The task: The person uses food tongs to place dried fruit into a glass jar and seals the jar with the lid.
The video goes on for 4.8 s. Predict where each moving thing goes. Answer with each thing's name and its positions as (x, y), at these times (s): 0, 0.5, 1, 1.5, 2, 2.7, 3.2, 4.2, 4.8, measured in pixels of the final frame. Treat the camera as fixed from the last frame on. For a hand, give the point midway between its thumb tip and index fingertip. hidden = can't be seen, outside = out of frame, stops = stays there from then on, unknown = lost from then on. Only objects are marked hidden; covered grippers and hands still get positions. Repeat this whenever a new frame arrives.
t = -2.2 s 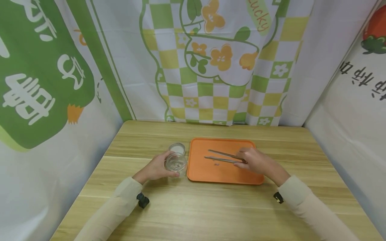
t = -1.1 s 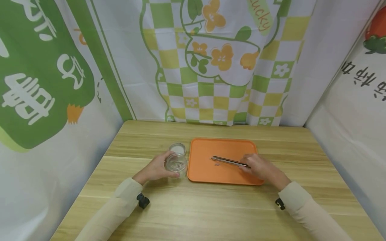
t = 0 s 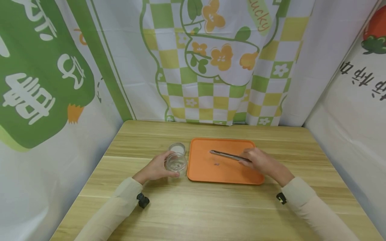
metal food tongs: (236, 157) (233, 155) (227, 154) (218, 155) (209, 158) (213, 157) (228, 159) (241, 166) (242, 169)
small dried fruit piece: (212, 152) (207, 150) (201, 149) (192, 152) (183, 155) hidden hidden hidden hidden
right hand: (234, 162) (230, 160) (224, 159) (216, 160) (208, 163) (211, 161) (226, 164) (240, 171) (241, 173)

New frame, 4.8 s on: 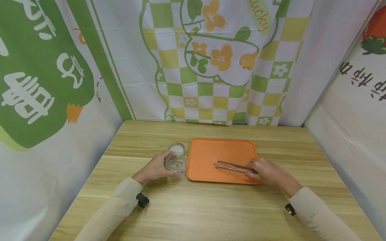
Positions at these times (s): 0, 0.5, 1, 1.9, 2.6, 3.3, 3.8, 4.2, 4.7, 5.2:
metal food tongs: (242, 169) (241, 168) (241, 164) (233, 160) (219, 159) (205, 158) (214, 154) (235, 155) (260, 152) (273, 150)
small dried fruit piece: (217, 164) (217, 164) (216, 159) (206, 156) (192, 155) (177, 158) hidden hidden hidden hidden
right hand: (240, 173) (240, 172) (239, 169) (233, 166) (218, 164) (205, 164) (212, 159) (231, 159) (258, 161) (268, 157)

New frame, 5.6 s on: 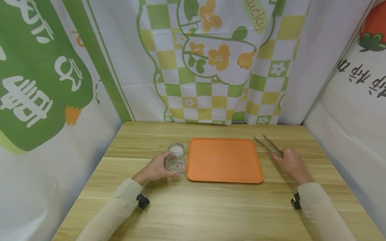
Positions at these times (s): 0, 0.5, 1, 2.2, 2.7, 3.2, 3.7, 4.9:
metal food tongs: (274, 151) (275, 153) (275, 155) (277, 160) stops
left hand: (173, 163) (173, 163) (173, 164) (173, 163) (173, 163) (173, 164) (170, 163) (167, 149)
right hand: (268, 157) (269, 158) (268, 160) (209, 149) (182, 158) (172, 166) stops

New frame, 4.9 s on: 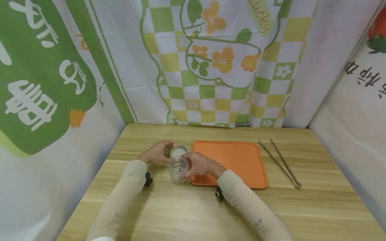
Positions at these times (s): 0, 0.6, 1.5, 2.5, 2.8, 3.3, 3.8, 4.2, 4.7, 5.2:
round jar lid: (178, 152) (178, 152) (168, 152) (158, 158) (156, 158) (156, 157) (164, 158) (166, 160) (168, 162) (169, 161)
left hand: (169, 152) (174, 154) (164, 152) (154, 157) (153, 158) (153, 157) (161, 157) (164, 159) stops

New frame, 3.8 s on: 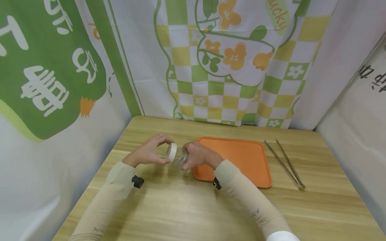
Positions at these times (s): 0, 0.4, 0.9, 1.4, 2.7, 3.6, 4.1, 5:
round jar lid: (171, 152) (174, 154) (175, 156) (176, 156) (177, 156) stops
left hand: (168, 151) (171, 153) (173, 154) stops

